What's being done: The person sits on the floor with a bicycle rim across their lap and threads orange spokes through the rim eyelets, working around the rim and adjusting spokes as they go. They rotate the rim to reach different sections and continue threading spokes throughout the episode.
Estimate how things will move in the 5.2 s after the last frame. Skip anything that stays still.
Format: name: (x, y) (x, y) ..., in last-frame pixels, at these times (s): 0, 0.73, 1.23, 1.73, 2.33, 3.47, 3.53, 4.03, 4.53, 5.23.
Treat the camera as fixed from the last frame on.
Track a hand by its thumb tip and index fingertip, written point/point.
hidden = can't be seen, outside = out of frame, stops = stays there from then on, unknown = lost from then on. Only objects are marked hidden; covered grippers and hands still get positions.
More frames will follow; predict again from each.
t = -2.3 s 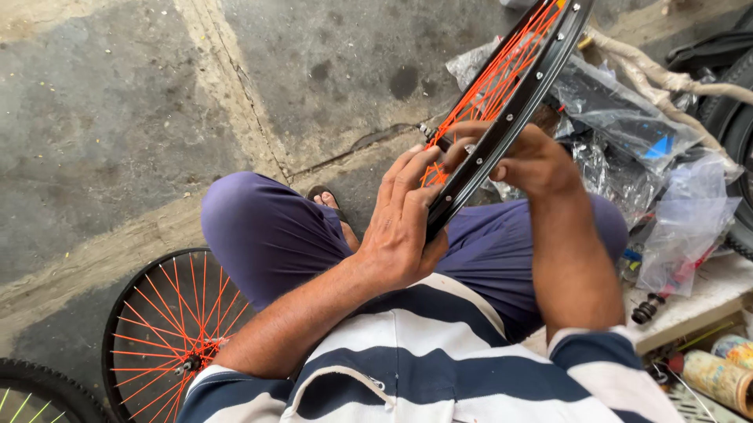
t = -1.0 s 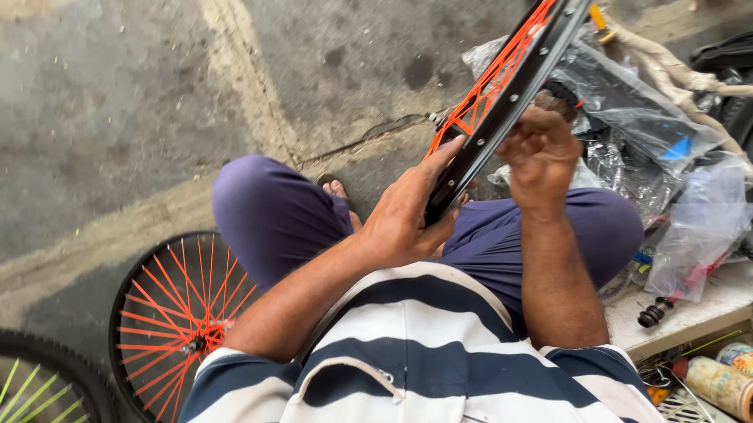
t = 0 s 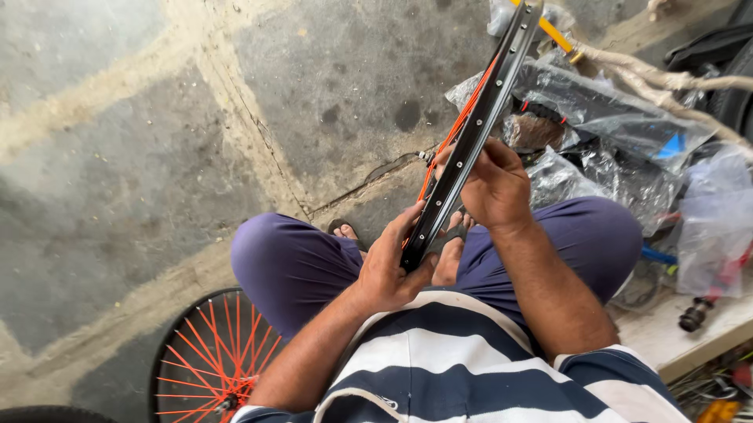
black bicycle wheel with orange spokes: (471, 139) (441, 202) (446, 207) (446, 207) (463, 170) (474, 128) (475, 130) (451, 150) (445, 146) (451, 147)
right hand: (482, 154)/(468, 141) (475, 190)/(468, 186) (484, 192)/(478, 198) (486, 193)/(471, 186) (484, 190)/(483, 168) (455, 145)/(475, 139) (452, 146)/(473, 143) (455, 172)/(464, 151) (440, 164)/(450, 130) (466, 174)/(454, 140)

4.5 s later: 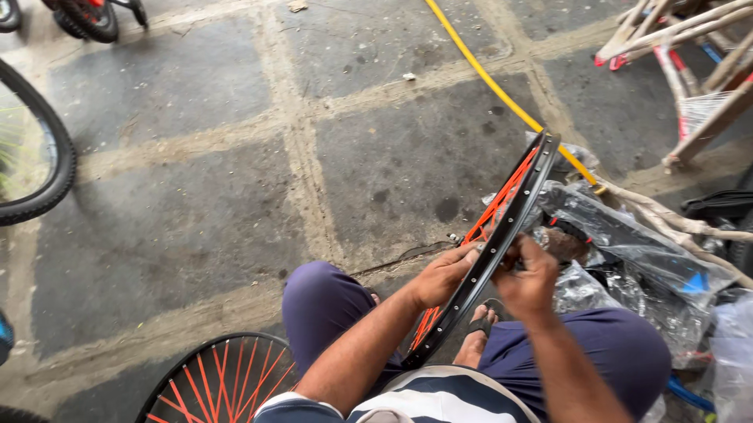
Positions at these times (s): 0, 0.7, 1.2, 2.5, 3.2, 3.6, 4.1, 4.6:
black bicycle wheel with orange spokes: (487, 247) (492, 248) (491, 248) (491, 246) (495, 252) (490, 252) (489, 232) (492, 232)
left hand: (482, 248)/(505, 241) (498, 237)/(522, 244) (488, 252)/(514, 250) (471, 253)/(492, 254) (485, 258)/(504, 275) (453, 239)/(477, 245) (487, 280)/(486, 209) (469, 290)/(484, 236)
right hand: (482, 261)/(494, 235) (503, 273)/(497, 244) (496, 272)/(497, 244) (477, 271)/(477, 242) (501, 284)/(491, 254) (474, 272)/(493, 268) (508, 250)/(505, 232) (488, 215)/(473, 214)

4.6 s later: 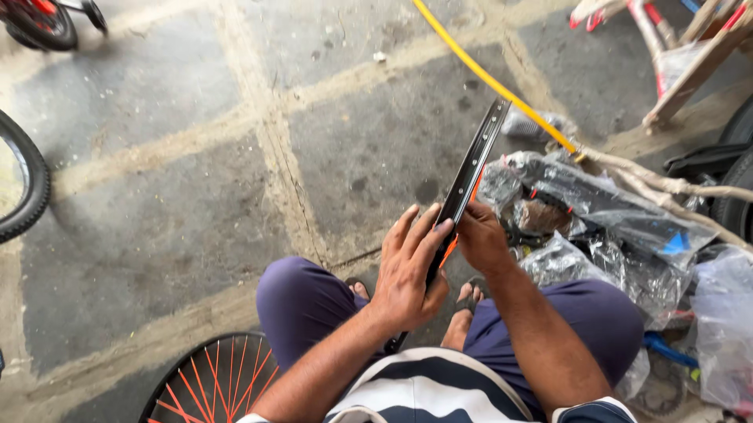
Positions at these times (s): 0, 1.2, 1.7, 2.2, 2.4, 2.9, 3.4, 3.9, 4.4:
black bicycle wheel with orange spokes: (455, 214) (453, 222) (455, 220) (461, 220) (459, 220) (476, 222) (465, 217) (474, 213) (480, 216)
left hand: (436, 274)/(445, 219) (452, 275)/(420, 213) (455, 283)/(415, 214) (456, 286)/(420, 216) (456, 285)/(421, 214) (469, 299)/(435, 224) (463, 291)/(423, 216) (468, 307)/(429, 230) (462, 305)/(437, 235)
right hand: (451, 197)/(436, 196) (433, 208)/(438, 189) (432, 245)/(437, 205) (455, 253)/(433, 228) (439, 222)/(461, 213) (461, 250)/(461, 214) (457, 245)/(444, 219) (486, 257)/(484, 218) (439, 263)/(434, 234)

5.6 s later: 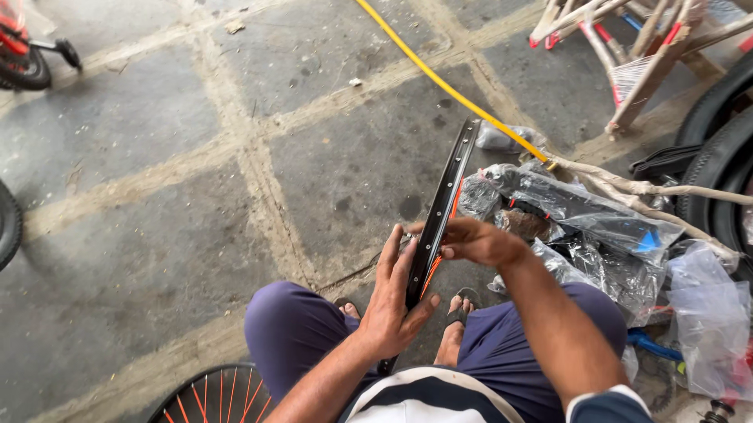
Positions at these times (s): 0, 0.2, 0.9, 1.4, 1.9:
black bicycle wheel with orange spokes: (435, 233) (430, 232) (428, 236) (439, 224) (451, 214)
left hand: (434, 296)/(411, 239) (432, 294)/(407, 238) (432, 297)/(407, 240) (438, 303)/(411, 245) (447, 310)/(427, 256)
right hand: (439, 257)/(415, 233) (419, 242)/(423, 218) (427, 262)/(400, 240) (420, 248)/(428, 243) (455, 271)/(424, 246)

